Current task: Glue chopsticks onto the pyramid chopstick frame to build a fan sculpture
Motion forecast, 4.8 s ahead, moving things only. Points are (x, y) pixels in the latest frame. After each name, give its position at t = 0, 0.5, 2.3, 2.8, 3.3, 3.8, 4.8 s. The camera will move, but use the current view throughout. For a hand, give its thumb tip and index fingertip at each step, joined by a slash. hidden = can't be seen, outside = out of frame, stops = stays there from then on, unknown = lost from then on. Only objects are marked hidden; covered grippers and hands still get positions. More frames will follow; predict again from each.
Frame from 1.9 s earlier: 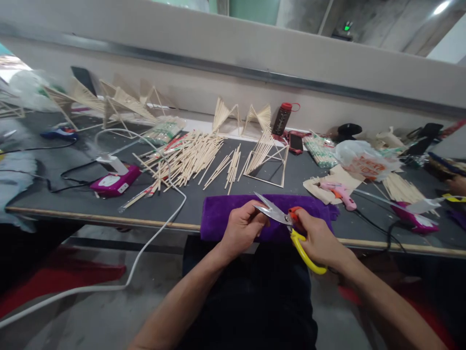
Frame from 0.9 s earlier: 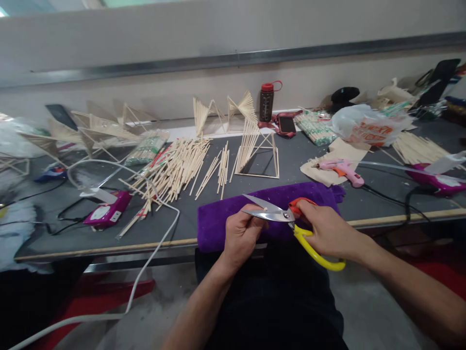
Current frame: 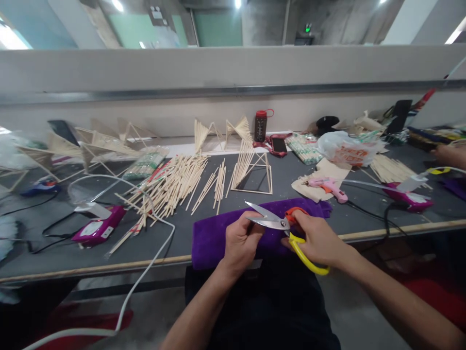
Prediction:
scissors with yellow and red handles: (285, 227) (292, 227) (270, 219) (264, 214) (268, 215) (295, 227) (288, 229)
left hand: (263, 224)/(265, 224) (273, 226)/(277, 226) unknown
right hand: (287, 240)/(289, 226) (292, 244)/(298, 225) (282, 236)/(286, 218) (280, 232)/(285, 215) (283, 231)/(287, 213) (295, 241)/(300, 223) (297, 236)/(302, 225)

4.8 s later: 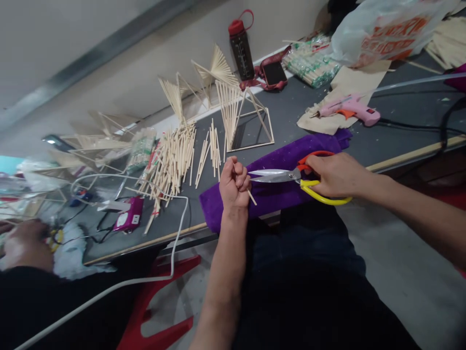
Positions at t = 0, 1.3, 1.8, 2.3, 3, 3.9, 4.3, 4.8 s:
scissors with yellow and red handles: (296, 176) (345, 39) (336, 78) (333, 80) (341, 77) (349, 75) stops
single wooden chopstick: (250, 193) (248, 194) (251, 193) (245, 194) (244, 192) (241, 189) (231, 184) (268, 191)
left hand: (231, 157)/(235, 160) (240, 157)/(242, 158) (240, 156)/(243, 160) (236, 160)/(239, 162) (234, 158)/(239, 161) (233, 161)/(239, 167) (218, 156)/(223, 158) (248, 165)/(255, 163)
right hand: (304, 183)/(309, 170) (343, 59)/(356, 48) (336, 78)/(352, 75) (343, 74)/(339, 80) (309, 89)/(311, 84) (387, 17)/(402, 11) (279, 123)/(272, 121) (280, 202)/(272, 206)

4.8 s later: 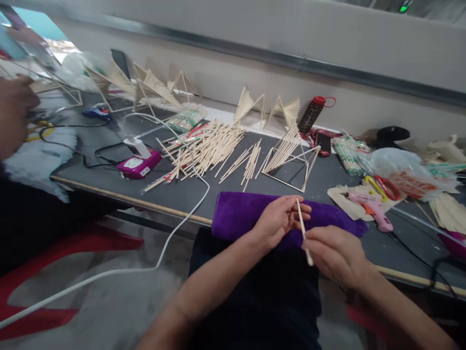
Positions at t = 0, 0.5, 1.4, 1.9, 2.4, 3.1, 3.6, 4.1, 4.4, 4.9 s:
single wooden chopstick: (304, 231) (327, 182) (315, 185) (318, 181) (322, 178) (321, 174) (318, 178) stops
small bunch of loose chopsticks: (245, 162) (248, 158) (229, 154) (236, 152) (244, 151) (244, 151) (244, 151) (244, 151) (244, 151) hidden
left hand: (295, 198)/(300, 200) (256, 177)/(255, 174) (254, 158)/(249, 161) unknown
right hand: (313, 248)/(303, 247) (333, 179)/(334, 179) (321, 183)/(319, 183) (320, 180)/(318, 179) (340, 167)/(335, 171) (341, 164)/(336, 163) (343, 161)/(333, 166) (341, 163)/(333, 169) (340, 163)/(333, 170) (339, 170)/(333, 175)

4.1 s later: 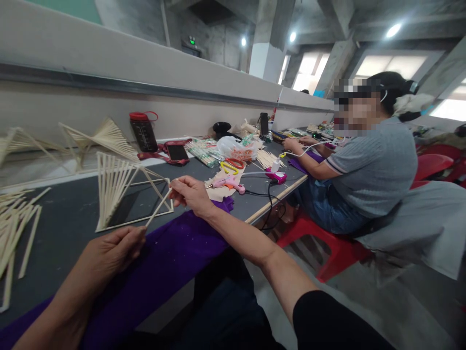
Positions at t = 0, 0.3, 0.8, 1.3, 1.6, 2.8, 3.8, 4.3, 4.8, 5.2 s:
single wooden chopstick: (159, 207) (157, 208) (158, 208) (175, 200) (178, 193) (164, 217) (158, 223) (155, 222) (146, 175) (142, 169)
pyramid chopstick frame with partial fan: (129, 192) (129, 192) (129, 192) (129, 192) (129, 192) (129, 192) (129, 192) (127, 205) stops
right hand: (168, 180)/(171, 187) (170, 180)/(174, 188) (173, 186)/(177, 191) (186, 182)/(189, 186) (183, 178)/(186, 182) (168, 196)/(172, 199) (161, 199)/(165, 205) (159, 198)/(164, 204) (143, 149)/(146, 152) (131, 150)/(138, 151)

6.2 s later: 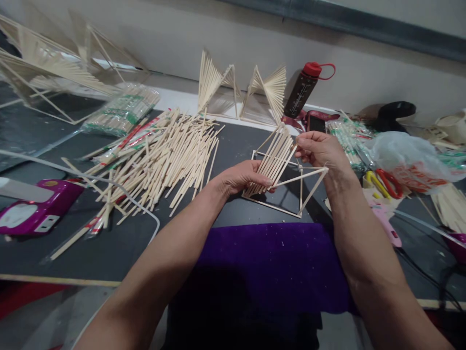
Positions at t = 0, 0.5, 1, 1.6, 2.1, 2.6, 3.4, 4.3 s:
left hand: (274, 186)/(275, 179) (275, 186)/(275, 178) (276, 186)/(274, 178) (276, 186)/(276, 177) (277, 186)/(277, 177) (279, 182)/(277, 180) (278, 180)/(277, 180) (280, 178)/(276, 176)
right hand: (295, 140)/(298, 141) (296, 141)/(297, 142) (297, 141)/(295, 144) (295, 146)/(289, 146) (294, 148)/(289, 146) (294, 149)/(289, 146) (291, 148)/(285, 147) (352, 147)/(342, 150)

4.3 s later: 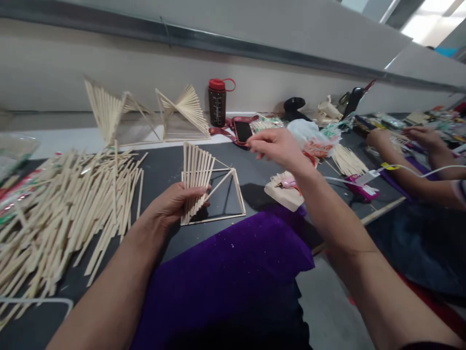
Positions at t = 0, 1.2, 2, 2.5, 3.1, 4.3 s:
pink hot glue gun: (291, 182) (308, 153) (244, 155) (241, 158) stops
right hand: (254, 147)/(250, 151) (304, 178)/(308, 164) (243, 159)/(242, 167) (241, 160)/(241, 169) (239, 161)/(241, 171) (237, 164)/(244, 178)

